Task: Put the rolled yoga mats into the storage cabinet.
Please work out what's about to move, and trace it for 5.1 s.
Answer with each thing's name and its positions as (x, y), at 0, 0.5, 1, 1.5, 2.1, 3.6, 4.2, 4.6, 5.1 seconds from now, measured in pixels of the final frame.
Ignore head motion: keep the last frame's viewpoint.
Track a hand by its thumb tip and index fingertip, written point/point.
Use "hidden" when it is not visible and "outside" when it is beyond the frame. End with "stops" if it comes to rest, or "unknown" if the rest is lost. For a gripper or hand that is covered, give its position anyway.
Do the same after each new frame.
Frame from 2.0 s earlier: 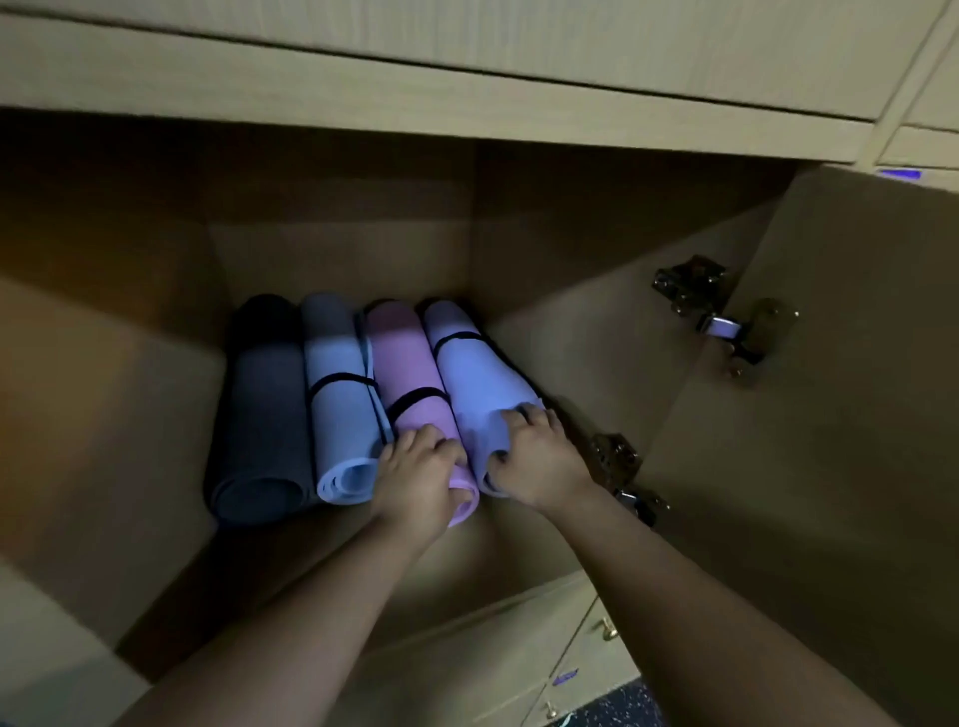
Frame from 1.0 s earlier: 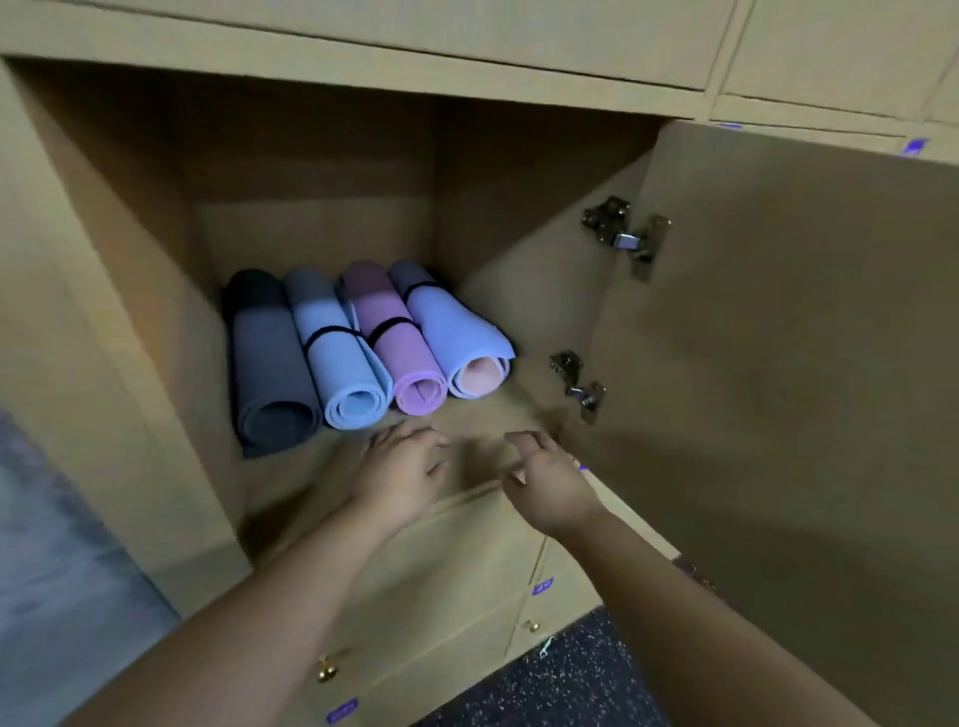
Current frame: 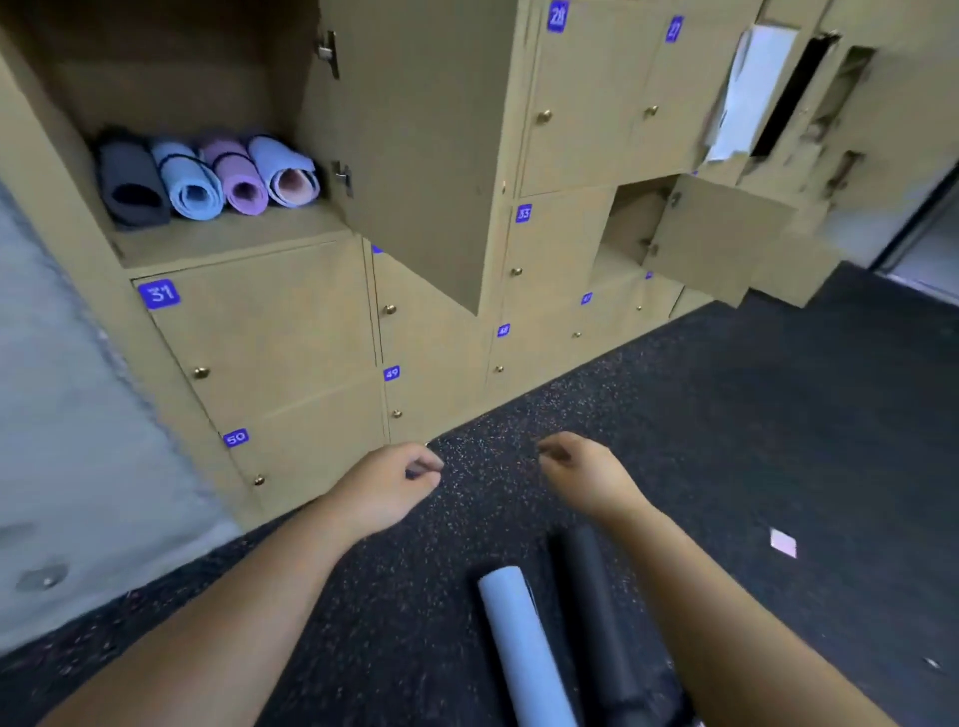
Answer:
lilac rolled mat: hidden hidden outside outside outside (803, 720) (653, 716) (217, 641) (201, 364)
light blue rolled mat: hidden outside outside outside outside (850, 644) (686, 542) (364, 480) (288, 298)
left hand: (438, 472)/(446, 467) outside outside outside outside outside/(761, 711) outside/(606, 693) (194, 665)/(82, 654) (167, 352)/(122, 351)
right hand: (542, 456)/(537, 445) outside outside outside outside outside/(934, 663) (854, 699)/(817, 568) (427, 632)/(462, 505) (288, 353)/(343, 322)

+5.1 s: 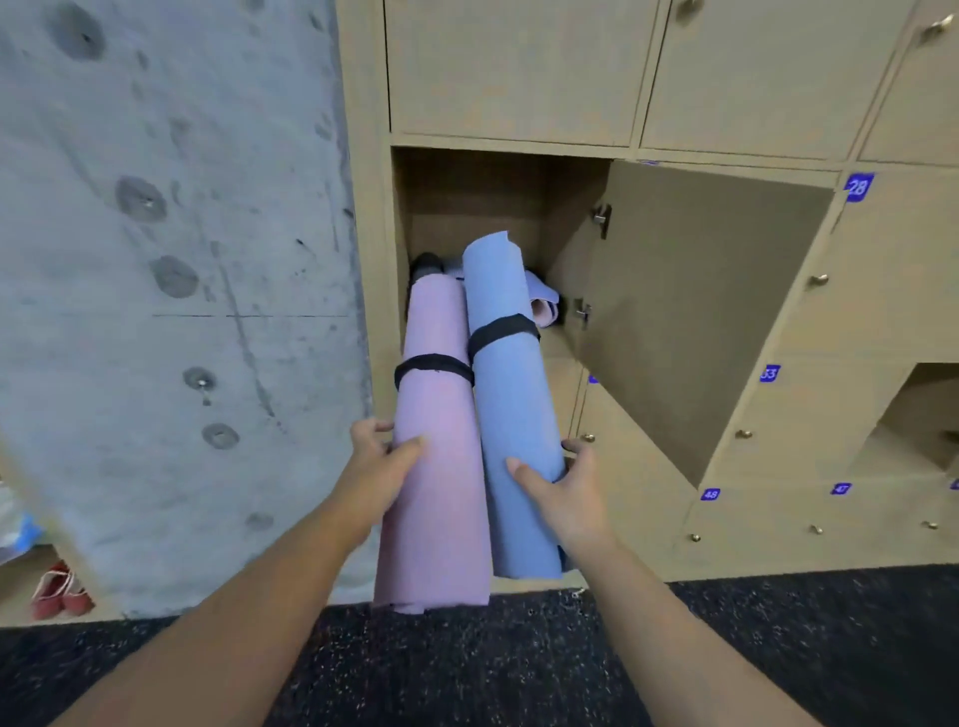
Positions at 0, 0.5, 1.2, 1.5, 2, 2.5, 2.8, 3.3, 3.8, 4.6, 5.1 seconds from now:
lilac rolled mat: (436, 442) (471, 328) (445, 259) (425, 255) (422, 263) stops
light blue rolled mat: (512, 405) (510, 308) (483, 263) (463, 268) (465, 268) (475, 266) stops
left hand: (424, 431)/(397, 421) (478, 303)/(454, 310) (456, 263)/(441, 244) (452, 273)/(451, 264) (443, 282)/(441, 266) (454, 278)/(447, 279) (472, 321)/(464, 323) (494, 404)/(493, 392) (545, 686)/(557, 683) unknown
right hand: (506, 458)/(556, 441) (511, 323)/(522, 315) (477, 268)/(494, 257) (459, 276)/(466, 257) (470, 268)/(477, 262) (486, 290)/(487, 283) (511, 327)/(509, 317) (555, 399)/(554, 387) outside/(679, 704) unknown

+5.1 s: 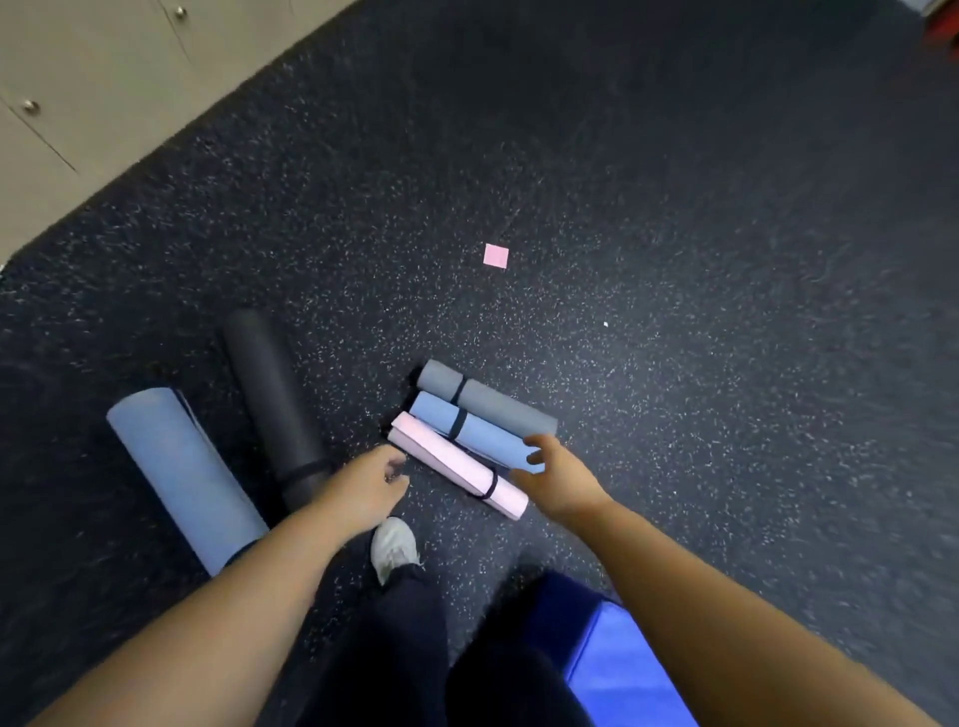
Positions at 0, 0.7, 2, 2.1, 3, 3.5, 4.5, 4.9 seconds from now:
bunch of pink, blue and grey rolled mats: (477, 435) (477, 435) (474, 435) (466, 419) outside hidden hidden hidden
left hand: (406, 475)/(405, 458) (480, 482)/(451, 474) unknown
right hand: (513, 467)/(525, 437) (536, 440)/(537, 416) (524, 442)/(523, 420) (518, 428)/(518, 405) (124, 452)/(89, 339) unknown

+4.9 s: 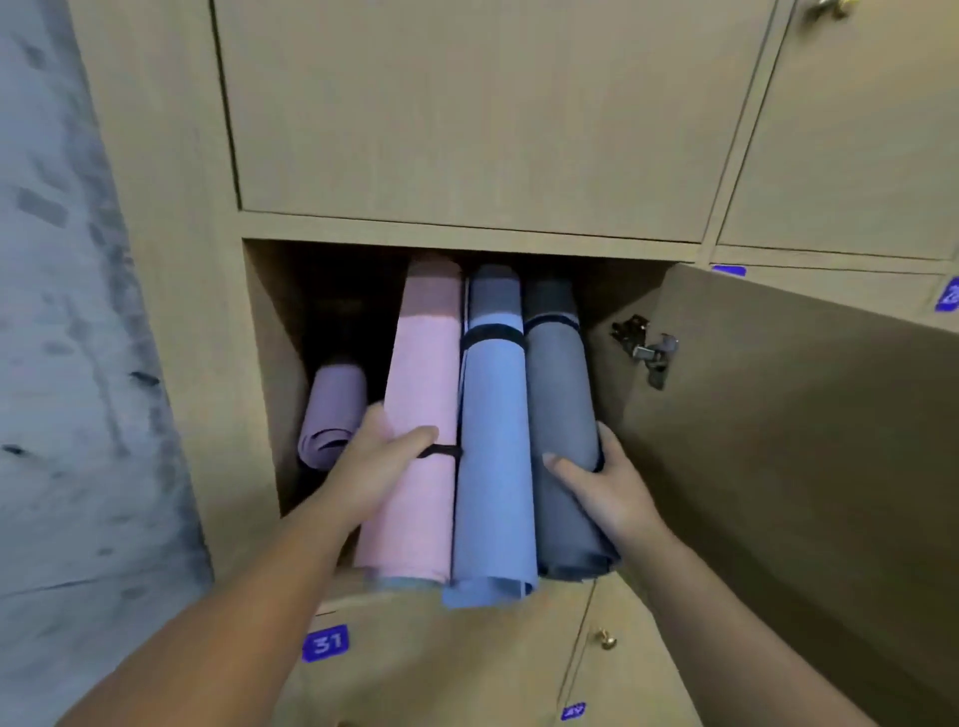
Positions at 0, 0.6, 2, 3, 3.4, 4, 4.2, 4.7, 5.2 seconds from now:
bunch of pink, blue and grey rolled mats: (493, 435) (491, 403) (480, 400) (468, 384) stops
left hand: (439, 431)/(417, 414) (456, 359)/(433, 364) (401, 395)/(401, 371) (412, 399)/(396, 355) (461, 505)/(448, 474) outside outside outside outside
right hand: (542, 450)/(578, 414) (518, 390)/(557, 364) (485, 442)/(506, 402) (494, 444)/(504, 399) (531, 562)/(538, 515) outside outside unknown

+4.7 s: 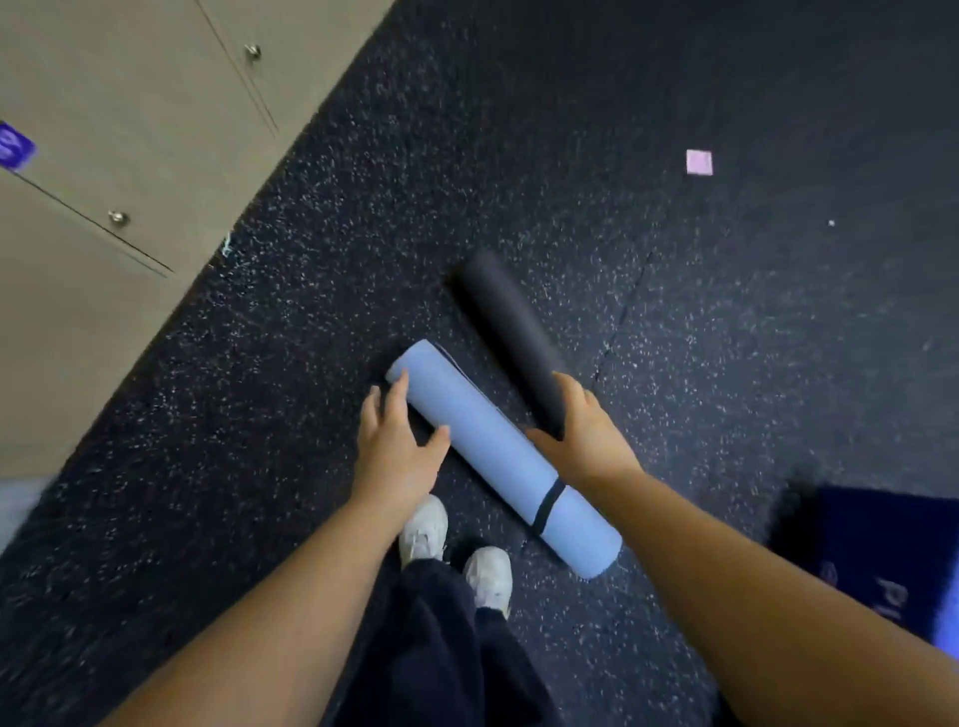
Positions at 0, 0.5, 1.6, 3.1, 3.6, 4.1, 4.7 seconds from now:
large blue rolled mat: (502, 454) (502, 454) (501, 378) hidden hidden hidden hidden
left hand: (446, 423)/(405, 366) (487, 483)/(445, 458) (500, 410)/(455, 381) unknown
right hand: (529, 427)/(556, 366) (509, 508)/(537, 463) (512, 441)/(543, 393) unknown

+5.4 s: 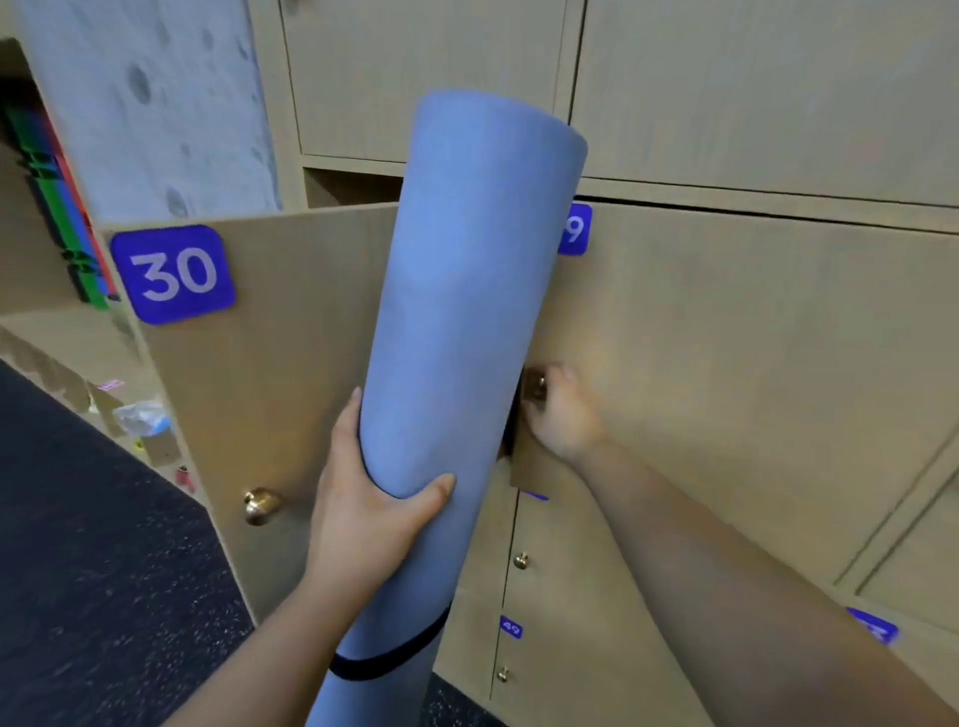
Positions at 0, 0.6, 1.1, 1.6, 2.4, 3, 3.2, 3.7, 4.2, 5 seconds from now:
large blue rolled mat: (442, 405) (375, 454) (467, 637) (604, 657) (656, 546) (699, 467) (708, 472) (684, 510) (694, 460) (703, 372)
wooden locker door number 29: (727, 390) (665, 534) outside hidden outside stops
left hand: (451, 481)/(361, 383) (391, 534)/(305, 410) outside/(395, 510) outside/(536, 545) (685, 595)/(627, 481) (739, 446)/(685, 384) (726, 466)/(691, 415) (683, 558)/(657, 473) (698, 503)/(675, 427) (722, 375)/(696, 326)
right hand: (527, 403)/(534, 376) (532, 516)/(565, 483) outside outside (674, 584)/(717, 521) (699, 463)/(734, 442) (675, 469)/(733, 453) (688, 510)/(728, 510) (689, 462)/(729, 453) (719, 378)/(749, 354)

